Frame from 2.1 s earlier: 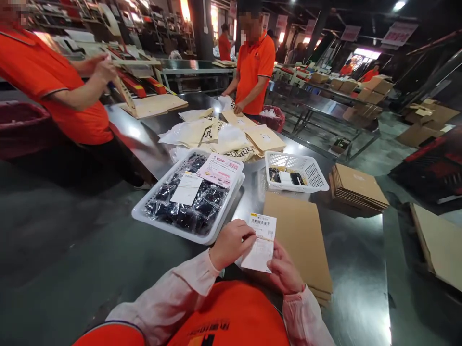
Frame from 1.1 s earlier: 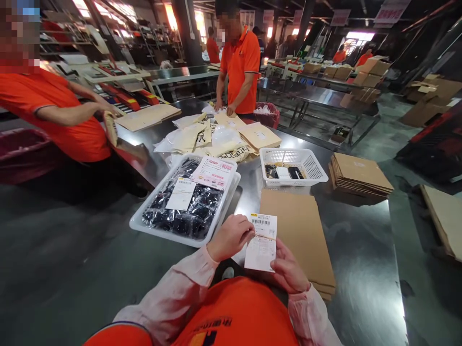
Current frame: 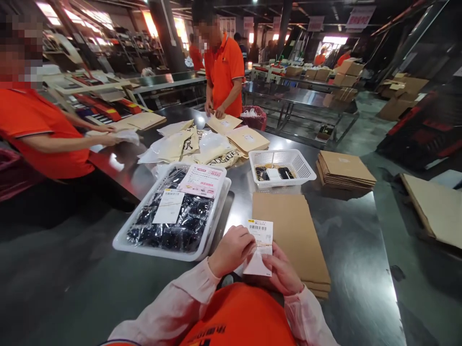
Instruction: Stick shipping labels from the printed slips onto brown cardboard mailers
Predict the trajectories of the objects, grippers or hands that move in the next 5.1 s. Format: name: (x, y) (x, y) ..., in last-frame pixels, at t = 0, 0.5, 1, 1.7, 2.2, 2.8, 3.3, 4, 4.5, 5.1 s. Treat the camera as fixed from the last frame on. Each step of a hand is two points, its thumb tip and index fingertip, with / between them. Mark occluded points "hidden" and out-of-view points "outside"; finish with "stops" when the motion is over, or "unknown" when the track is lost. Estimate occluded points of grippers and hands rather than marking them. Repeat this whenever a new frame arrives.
strip of white shipping labels: (259, 248) (260, 250) (263, 245) (257, 238) (253, 245) (251, 245) (250, 245) (286, 261) (330, 268) (348, 273)
thin rubber band: (263, 245) (264, 246) (265, 241) (258, 244) (252, 245) (251, 244) (250, 244) (278, 241) hidden hidden
left hand: (255, 241)/(253, 245) (255, 243)/(253, 246) (259, 282)/(258, 250) (249, 236)/(250, 243) (240, 220)/(237, 233) (238, 221)/(236, 233) (237, 220)/(235, 233) (276, 233)/(275, 239) (269, 182)/(266, 182) (272, 222)/(265, 207)
right hand: (263, 255)/(260, 238) (272, 242)/(258, 239) (274, 237)/(258, 234) (275, 238)/(266, 235) (261, 255)/(255, 249) (260, 254)/(254, 250) (260, 251)/(256, 246) (287, 257)/(279, 257) (326, 268)/(319, 268) (361, 278)/(357, 276)

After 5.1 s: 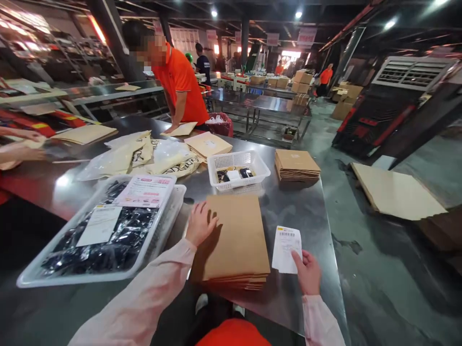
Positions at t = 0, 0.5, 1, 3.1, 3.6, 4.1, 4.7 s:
strip of white shipping labels: (287, 250) (257, 332) outside (194, 236) (186, 298) (221, 290) (182, 328)
flat brown cardboard mailer: (233, 234) (233, 234) (233, 234) (222, 234) (304, 275) stops
white shipping label: hidden hidden hidden (215, 239) (303, 285) (299, 282) (299, 282)
left hand: (218, 217)/(212, 205) (237, 305)/(245, 286) (173, 339)/(182, 333) (188, 233)/(193, 231) (175, 276)/(193, 275) unknown
right hand: (293, 251)/(295, 251) (268, 332)/(268, 311) outside (242, 245)/(253, 231) (293, 263)/(299, 251) (220, 282)/(225, 271) (184, 300)/(186, 299)

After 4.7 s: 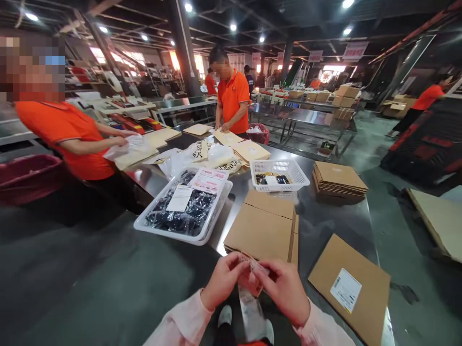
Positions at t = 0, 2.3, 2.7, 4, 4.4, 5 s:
strip of white shipping labels: (250, 288) (263, 301) (249, 281) (240, 290) (244, 284) (251, 274)
flat brown cardboard mailer: hidden (262, 228) (262, 228) (262, 228) (264, 242) (348, 273)
white shipping label: hidden hidden hidden (258, 234) (257, 247) (347, 273)
right hand: (254, 266)/(251, 268) (269, 274)/(264, 263) (262, 264)/(258, 257) (253, 225)/(258, 212) (267, 265)/(271, 249) (376, 289)/(386, 292)

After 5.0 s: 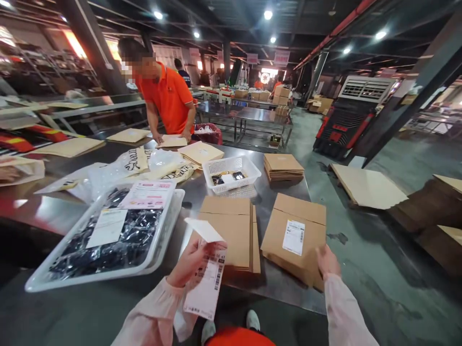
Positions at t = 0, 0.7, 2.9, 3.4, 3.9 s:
strip of white shipping labels: (205, 274) (209, 304) (233, 263) (218, 282) (206, 306)
flat brown cardboard mailer: (295, 237) (286, 243) hidden hidden hidden
white shipping label: (294, 237) (282, 243) hidden hidden hidden
left hand: (215, 240)/(218, 242) (218, 257)/(220, 262) (230, 263)/(227, 272) (215, 259)/(209, 275) (199, 303)/(199, 320)
right hand: (311, 242)/(318, 241) (219, 257)/(222, 257) (233, 265)/(233, 247) (219, 257)/(220, 258) (221, 218)/(227, 210)

